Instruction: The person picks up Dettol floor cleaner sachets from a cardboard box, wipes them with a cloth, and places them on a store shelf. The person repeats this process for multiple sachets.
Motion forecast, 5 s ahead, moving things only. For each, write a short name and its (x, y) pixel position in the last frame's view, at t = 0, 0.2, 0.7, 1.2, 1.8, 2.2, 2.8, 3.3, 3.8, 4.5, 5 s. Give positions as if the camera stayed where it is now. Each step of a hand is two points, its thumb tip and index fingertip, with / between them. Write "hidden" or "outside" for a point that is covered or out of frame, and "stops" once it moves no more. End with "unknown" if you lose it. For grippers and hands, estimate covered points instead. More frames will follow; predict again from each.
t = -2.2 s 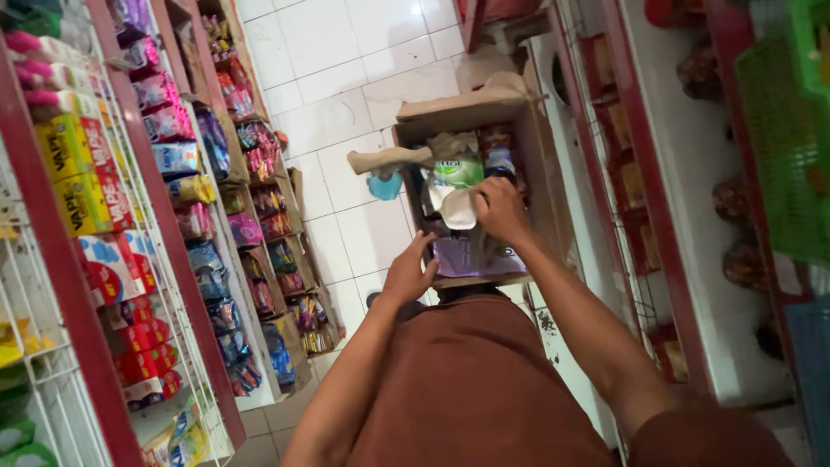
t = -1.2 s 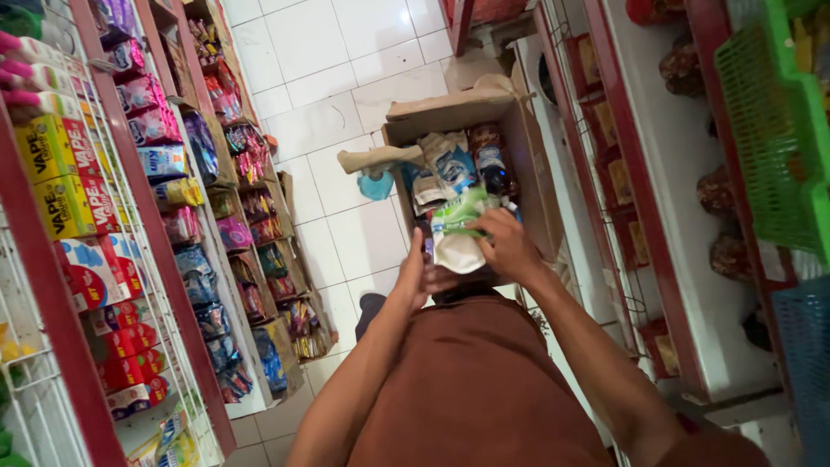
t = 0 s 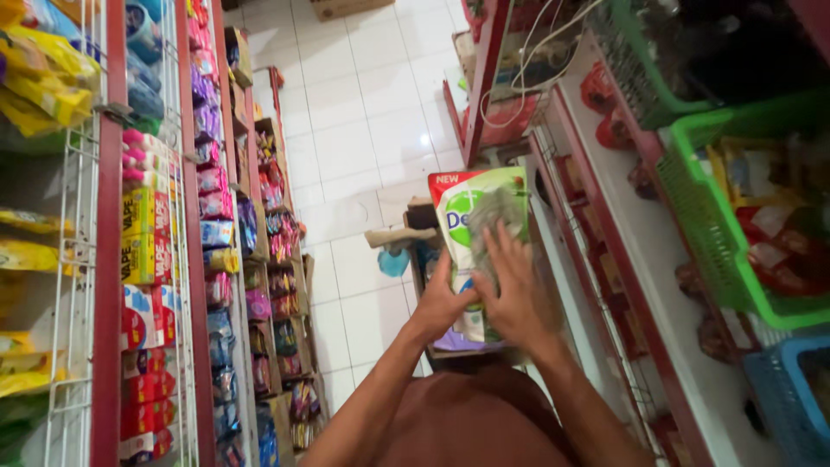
green Dettol floor cleaner pouch: (477, 244) (478, 237) (469, 237) (477, 246) (454, 250) (425, 236) (393, 243) (379, 243) (364, 268) (415, 275) (406, 276)
grey-green checked cloth: (494, 223) (477, 229) (451, 257) (450, 204) (452, 237) (454, 259) (391, 238) (428, 223) (441, 266) stops
left hand: (483, 286)/(466, 235) (480, 296)/(457, 234) (442, 265)/(453, 246) (446, 276)/(461, 274) (409, 258)/(427, 250) (443, 291)/(417, 253) (382, 276)/(411, 257) (353, 265)/(386, 246) (328, 283)/(361, 261) (419, 304)/(415, 296) (411, 301)/(399, 287)
right hand: (477, 273)/(486, 230) (479, 279)/(480, 234) (456, 299)/(452, 264) (446, 259)/(447, 219) (497, 251)/(485, 242) (437, 282)/(435, 257) (403, 278)/(398, 237) (431, 281)/(436, 246) (446, 284)/(443, 272) (460, 279)/(468, 279) (465, 272)/(483, 274)

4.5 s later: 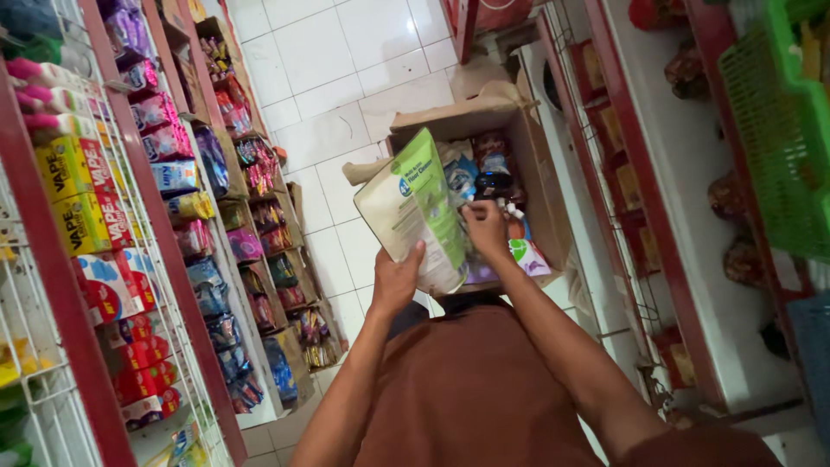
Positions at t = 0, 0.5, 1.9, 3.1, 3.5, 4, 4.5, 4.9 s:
green Dettol floor cleaner pouch: (415, 211) (405, 212) (372, 214) (251, 313) (145, 444) outside outside outside
black handheld barcode scanner: hidden (485, 193) (474, 221) hidden hidden hidden hidden hidden
left hand: (421, 244)/(416, 233) (413, 241)/(398, 224) (377, 239)/(369, 229) (192, 373)/(195, 351) outside outside outside outside
right hand: (466, 206)/(475, 204) (471, 195)/(491, 195) (466, 242)/(478, 219) (330, 292)/(312, 285) (276, 397)/(220, 367) outside outside outside

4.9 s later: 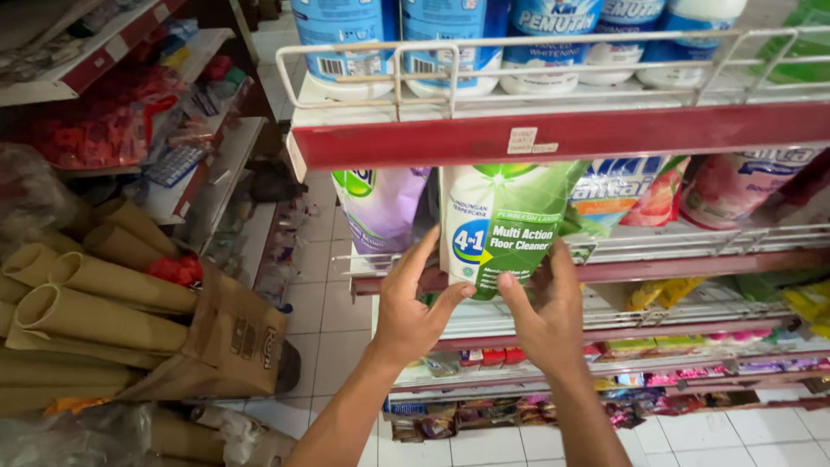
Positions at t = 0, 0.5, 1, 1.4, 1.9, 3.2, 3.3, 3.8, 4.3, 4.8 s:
green Dettol floor cleaner pouch: (503, 214) (515, 211) (499, 199) (498, 188) (478, 180) hidden hidden hidden hidden hidden
left hand: (474, 288)/(437, 227) (484, 253)/(454, 205) (463, 241)/(434, 186) (472, 251)/(432, 184) (470, 239)/(451, 176) outside outside outside outside outside
right hand: (504, 273)/(535, 228) (509, 253)/(552, 231) (482, 236)/(508, 227) (488, 232)/(512, 227) (479, 220)/(501, 198) outside outside outside outside outside

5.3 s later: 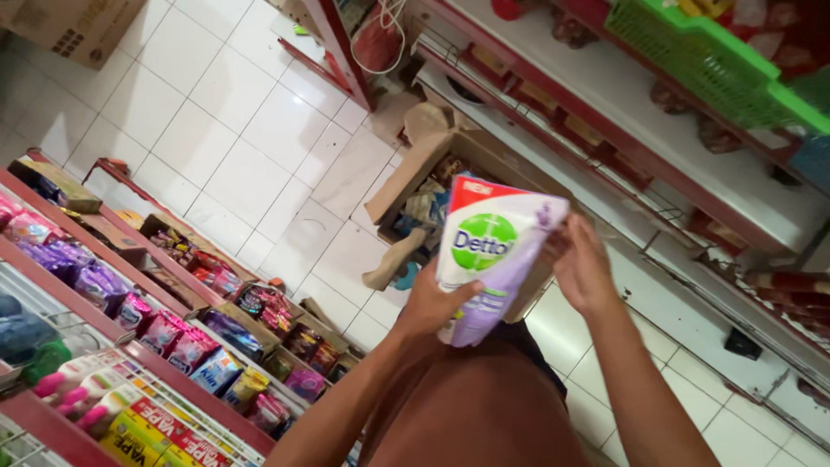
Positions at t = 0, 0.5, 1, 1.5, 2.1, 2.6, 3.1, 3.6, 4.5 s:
purple Dettol floor cleaner pouch: (490, 257) (403, 268) (419, 261) (458, 249) (451, 229) (453, 221) (465, 253) (478, 239) (509, 225)
grey-green checked cloth: (474, 243) (472, 242) (477, 258) (552, 240) (461, 247) (459, 238) (475, 203) (506, 238) (525, 259)
left hand: (482, 284)/(473, 253) (410, 292)/(398, 274) (426, 281)/(421, 259) (458, 267)/(460, 250) (448, 274)/(449, 249) (448, 281)/(454, 244) (447, 254)/(457, 253) (464, 254)/(475, 255) (477, 229)/(480, 216)
right hand: (569, 224)/(559, 223) (483, 264)/(483, 259) (492, 270)/(503, 263) (585, 258)/(580, 270) (504, 236)/(507, 237) (441, 282)/(457, 235) (466, 245)/(473, 213) (519, 246)/(528, 217) (533, 255)/(539, 239)

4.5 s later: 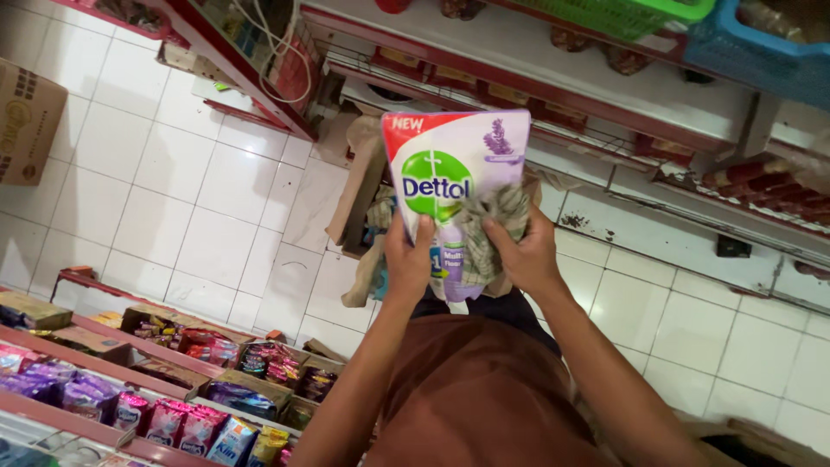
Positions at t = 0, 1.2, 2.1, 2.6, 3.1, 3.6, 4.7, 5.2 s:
purple Dettol floor cleaner pouch: (456, 201) (538, 178) (528, 197) (492, 250) (454, 295) (443, 307) (480, 226) (467, 230)
grey-green checked cloth: (493, 231) outside (790, 216) (678, 196) (602, 236) (550, 233) stops
black handheld barcode scanner: hidden hidden hidden hidden hidden (458, 250) (567, 194) (580, 209)
left hand: (428, 214)/(429, 202) (547, 221)/(558, 182) (527, 229)/(524, 198) (526, 258)/(495, 256) (483, 293)/(454, 303) (482, 302)/(456, 313) (533, 238)/(501, 237) (519, 245)/(488, 241)
right hand: (488, 222)/(490, 205) (625, 217)/(599, 183) (614, 197)/(598, 168) (586, 168)/(573, 167) (556, 226)/(535, 199) (471, 256)/(472, 254) (579, 224)/(568, 208) (598, 233)/(596, 221)

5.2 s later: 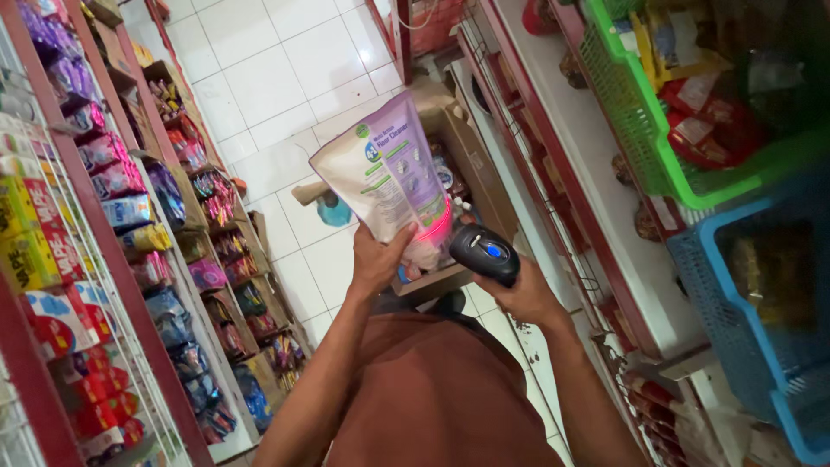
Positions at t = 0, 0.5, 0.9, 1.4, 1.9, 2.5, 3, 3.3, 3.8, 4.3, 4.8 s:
purple Dettol floor cleaner pouch: (389, 179) (362, 176) (350, 211) (297, 213) (174, 348) outside outside outside outside outside outside
black handheld barcode scanner: (484, 254) (470, 257) (435, 224) hidden hidden hidden hidden hidden hidden hidden hidden
left hand: (412, 227)/(397, 206) (388, 220)/(374, 200) (374, 241)/(353, 228) (336, 267)/(296, 230) (140, 410)/(135, 386) outside outside outside outside outside outside
right hand: (476, 282)/(486, 276) (463, 284)/(469, 265) (432, 241)/(440, 226) (346, 265)/(340, 225) (236, 297)/(232, 315) outside outside outside outside outside outside

